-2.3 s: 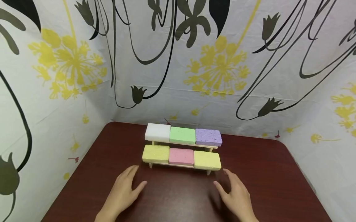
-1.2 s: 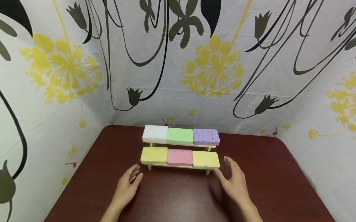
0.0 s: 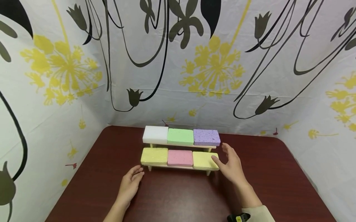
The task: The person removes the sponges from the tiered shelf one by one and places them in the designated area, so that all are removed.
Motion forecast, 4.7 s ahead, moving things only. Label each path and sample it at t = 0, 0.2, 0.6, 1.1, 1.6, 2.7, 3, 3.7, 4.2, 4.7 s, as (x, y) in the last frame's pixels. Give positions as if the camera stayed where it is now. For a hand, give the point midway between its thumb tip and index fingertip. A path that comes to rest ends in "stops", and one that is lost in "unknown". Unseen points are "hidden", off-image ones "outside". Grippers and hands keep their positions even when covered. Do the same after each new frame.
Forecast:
purple sponge: (207, 137) (207, 137) (207, 137) (207, 137) (207, 137) (207, 137) (207, 138) (210, 139) (214, 140) (220, 140)
right hand: (221, 150) (221, 148) (220, 145) (218, 142) (217, 140) (216, 138) (215, 138) (218, 139) (222, 140) (228, 142)

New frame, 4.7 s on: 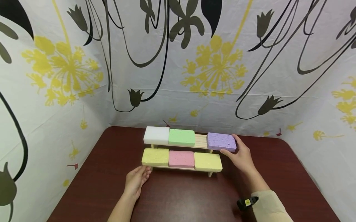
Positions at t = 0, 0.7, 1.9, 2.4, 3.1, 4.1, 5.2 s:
purple sponge: (221, 141) (229, 142) (233, 147) (231, 151) (228, 155) stops
right hand: (230, 142) (237, 142) (241, 147) (238, 150) (237, 154) (233, 142) (213, 141)

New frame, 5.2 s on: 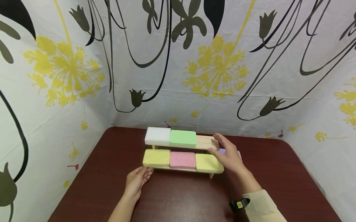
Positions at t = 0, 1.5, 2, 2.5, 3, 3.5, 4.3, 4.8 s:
green sponge: (183, 138) (183, 138) (183, 138) (183, 138) (184, 139) (188, 139) (197, 139) (203, 139)
right hand: (215, 142) (200, 140) (197, 140) (193, 138) (193, 138) (196, 139) (206, 139) (212, 140)

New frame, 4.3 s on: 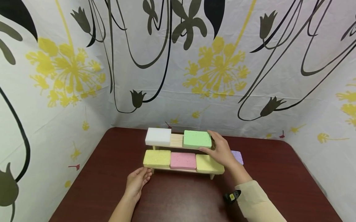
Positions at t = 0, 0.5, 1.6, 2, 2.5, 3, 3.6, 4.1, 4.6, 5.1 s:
green sponge: (197, 139) (203, 140) (217, 142) (221, 142) (226, 142) (230, 142) (238, 145) (244, 149) (250, 152) (258, 155)
right hand: (206, 139) (212, 141) (226, 143) (230, 143) (235, 143) (240, 144) (248, 146) (254, 149) (259, 152) (267, 155)

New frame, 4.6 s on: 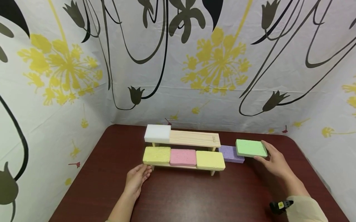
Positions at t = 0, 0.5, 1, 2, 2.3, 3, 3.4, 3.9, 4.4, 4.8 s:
green sponge: (251, 149) (259, 151) (259, 156) stops
right hand: (261, 148) (269, 151) (268, 156) (261, 145) (248, 142) (227, 137) (221, 136) (213, 135) (204, 135) (196, 135)

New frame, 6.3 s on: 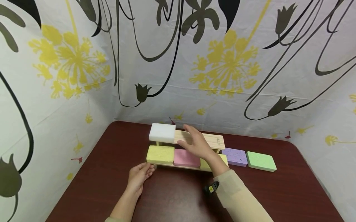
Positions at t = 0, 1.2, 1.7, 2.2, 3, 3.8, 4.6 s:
white sponge: (162, 133) (161, 133) (164, 132) (172, 133) (184, 137) (196, 140) (209, 143)
right hand: (184, 133) (172, 131) (174, 132) (181, 132) (193, 138) (205, 141) (219, 144)

